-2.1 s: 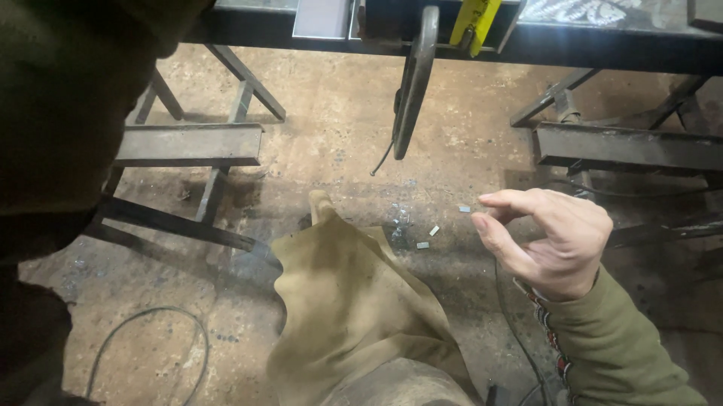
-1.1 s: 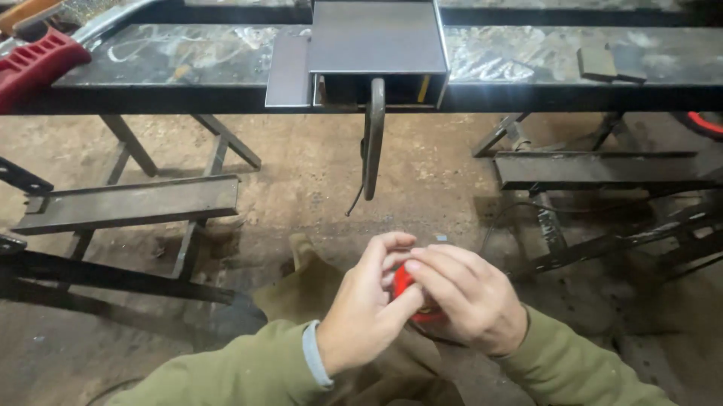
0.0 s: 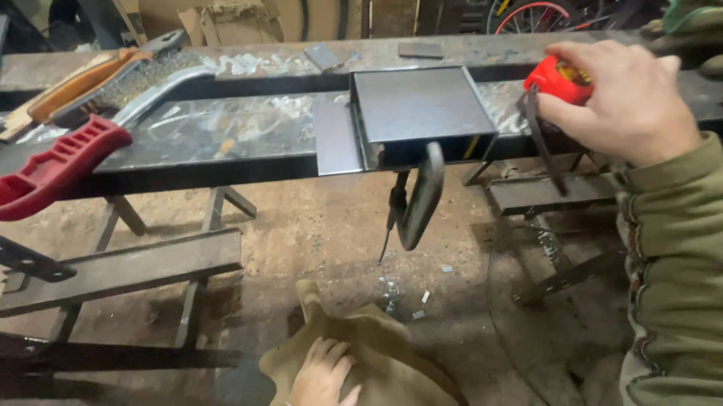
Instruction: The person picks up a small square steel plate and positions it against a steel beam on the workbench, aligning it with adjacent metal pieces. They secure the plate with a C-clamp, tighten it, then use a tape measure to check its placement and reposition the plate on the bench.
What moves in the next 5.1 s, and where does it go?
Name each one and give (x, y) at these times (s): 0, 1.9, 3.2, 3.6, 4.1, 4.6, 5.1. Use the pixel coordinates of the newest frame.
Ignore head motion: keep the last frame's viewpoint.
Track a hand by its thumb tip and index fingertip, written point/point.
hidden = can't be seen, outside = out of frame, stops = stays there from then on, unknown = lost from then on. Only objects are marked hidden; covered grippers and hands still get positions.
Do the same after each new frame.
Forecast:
red tape measure: (559, 81) outside stops
small rectangular steel plate: (338, 139) (338, 139) (338, 139) (338, 139) (356, 135) (369, 96) (375, 109)
left hand: (355, 388)/(350, 357) outside (301, 171)/(264, 183) (325, 161)/(277, 166) (322, 113)/(313, 130) (337, 46)/(330, 72) (370, 68)/(352, 89)
right hand: (539, 105)/(557, 51) (625, 75)/(622, 50) outside outside (716, 4)/(695, 16) (660, 40)/(623, 51) (608, 98)/(573, 119)

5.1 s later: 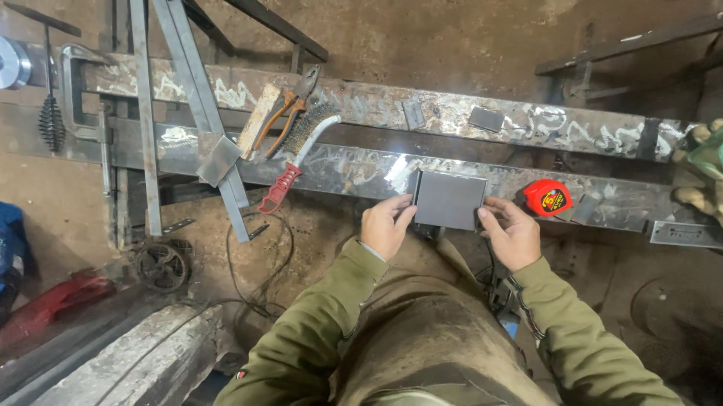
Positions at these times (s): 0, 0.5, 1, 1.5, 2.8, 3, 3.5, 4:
right hand: (483, 213)/(484, 201) (481, 213)/(485, 200) (480, 212)/(484, 197) (481, 212)/(484, 197) (491, 211)/(484, 200) (490, 212)/(484, 201) (489, 213)/(484, 204) (477, 232)/(486, 203)

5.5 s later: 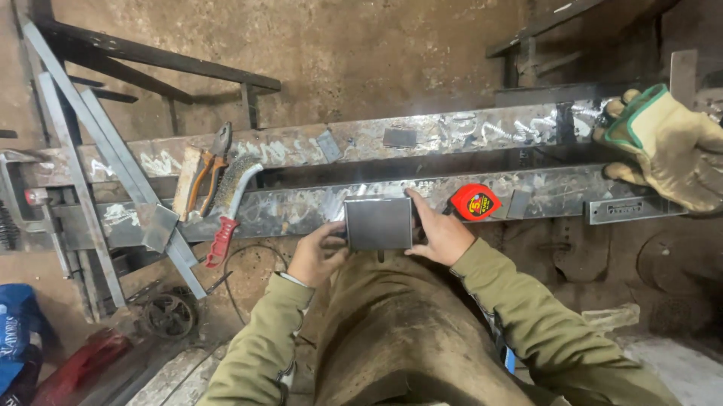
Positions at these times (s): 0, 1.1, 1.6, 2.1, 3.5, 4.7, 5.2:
left hand: (345, 253)/(345, 223) (346, 235)/(339, 201) stops

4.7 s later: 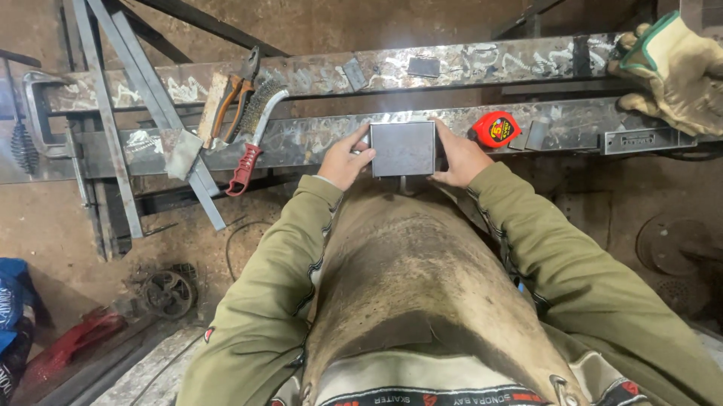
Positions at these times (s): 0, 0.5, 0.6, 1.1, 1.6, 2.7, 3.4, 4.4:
left hand: (373, 154)/(367, 123) (373, 153)/(367, 124) (373, 152)/(367, 123) (373, 151)/(367, 124) (375, 165)/(365, 139) (374, 175)/(368, 136) (370, 176)/(369, 137) (352, 159)/(347, 147)
right hand: (432, 178)/(435, 114) (433, 176)/(435, 113) (434, 176)/(434, 113) (434, 174)/(434, 112) (432, 173)/(436, 110) (434, 173)/(435, 111) (433, 175)/(435, 109) (508, 144)/(527, 133)

